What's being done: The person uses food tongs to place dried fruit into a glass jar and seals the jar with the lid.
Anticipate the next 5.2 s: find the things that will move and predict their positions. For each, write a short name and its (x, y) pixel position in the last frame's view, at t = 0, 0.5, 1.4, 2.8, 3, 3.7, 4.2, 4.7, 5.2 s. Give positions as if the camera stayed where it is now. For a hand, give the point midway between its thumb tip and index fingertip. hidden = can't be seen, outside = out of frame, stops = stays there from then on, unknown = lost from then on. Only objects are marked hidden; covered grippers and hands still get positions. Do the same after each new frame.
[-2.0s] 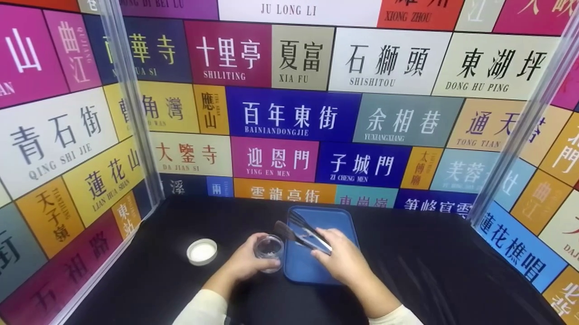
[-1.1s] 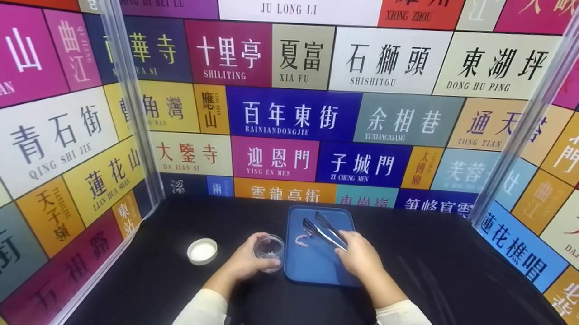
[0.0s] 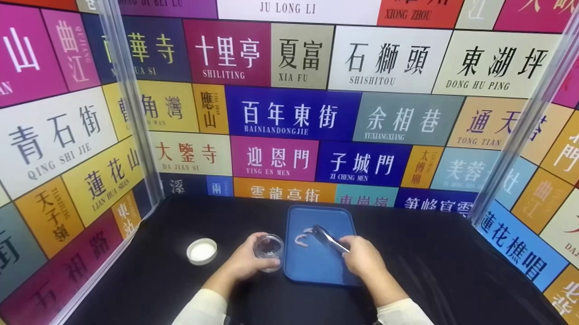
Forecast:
metal food tongs: (331, 239) (331, 239) (327, 231) (299, 242) (299, 242) (300, 241) (308, 234) (318, 234) (322, 242)
pinkish dried fruit strip: (308, 230) (308, 230) (299, 219) (266, 236) (266, 237) hidden hidden hidden hidden
right hand: (348, 243) (348, 243) (342, 234) (315, 245) (316, 245) (316, 243) (325, 237) (335, 237) (340, 245)

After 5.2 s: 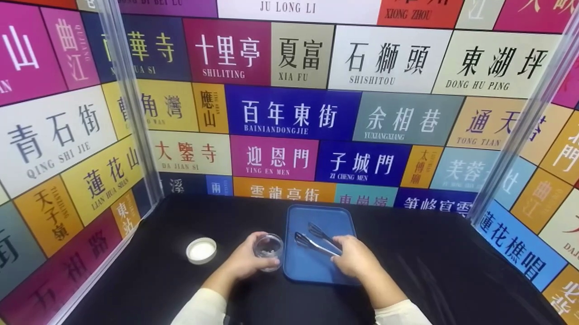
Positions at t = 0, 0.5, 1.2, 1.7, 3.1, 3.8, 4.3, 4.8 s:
metal food tongs: (321, 241) (323, 242) (325, 242) (326, 243) (317, 235) (302, 240) (297, 242) (297, 239)
pinkish dried fruit strip: (299, 243) (299, 243) (300, 236) (301, 236) (292, 224) (271, 229) (266, 233) hidden
right hand: (340, 244) (341, 245) (342, 246) (344, 247) (334, 239) (318, 243) (314, 245) (314, 241)

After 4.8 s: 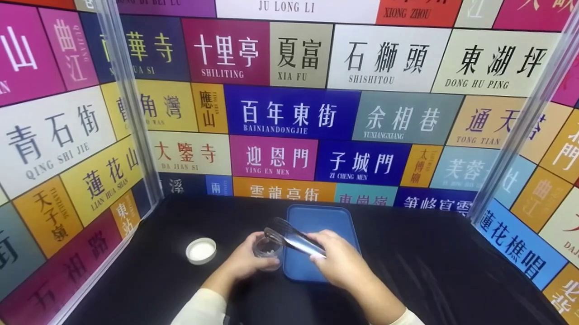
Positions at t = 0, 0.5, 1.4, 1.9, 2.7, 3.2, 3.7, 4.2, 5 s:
metal food tongs: (297, 239) (301, 236) (321, 231) (323, 238) (326, 240) (326, 240) (326, 234) (320, 230) (302, 236)
pinkish dried fruit strip: (303, 234) (303, 234) (303, 234) (303, 234) (302, 234) (302, 234) (300, 225) (291, 220) (268, 226)
right hand: (314, 240) (318, 237) (337, 235) (340, 242) (343, 243) (343, 244) (341, 238) (335, 232) (318, 238)

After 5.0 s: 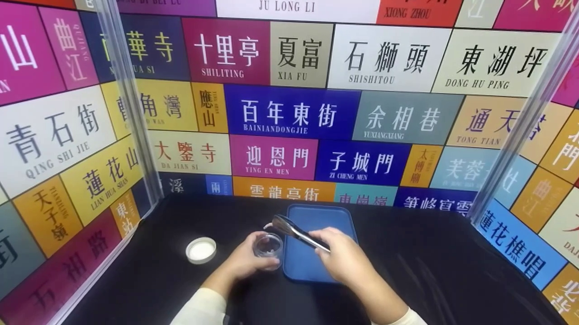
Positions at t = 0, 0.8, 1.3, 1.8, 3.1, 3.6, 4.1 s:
metal food tongs: (302, 236) (299, 237) (300, 233) (321, 218) (402, 229) (401, 237) (397, 241)
right hand: (318, 237) (314, 238) (317, 234) (336, 222) (413, 232) (412, 239) (388, 222)

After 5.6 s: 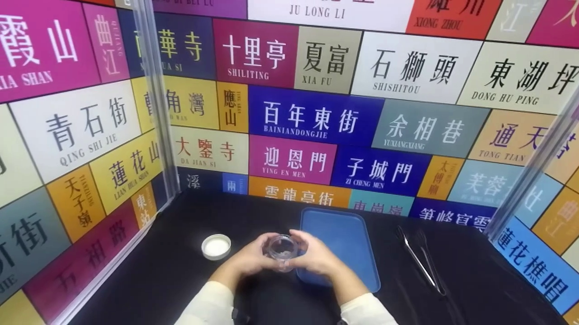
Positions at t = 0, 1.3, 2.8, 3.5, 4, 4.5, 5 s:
white jar lid: (216, 246) (216, 246) (223, 240) (246, 239) (249, 235) (257, 233) (269, 236)
left hand: (287, 245) (261, 225) (228, 235) (250, 231) (255, 227) (265, 227) (276, 229)

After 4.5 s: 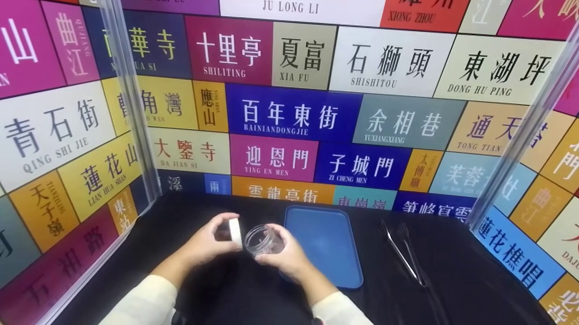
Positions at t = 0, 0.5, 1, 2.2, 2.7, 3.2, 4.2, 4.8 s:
white jar lid: (234, 234) (247, 236) (254, 240) stops
left hand: (245, 227) (256, 229) (263, 233) (268, 234) (265, 232) (265, 241) stops

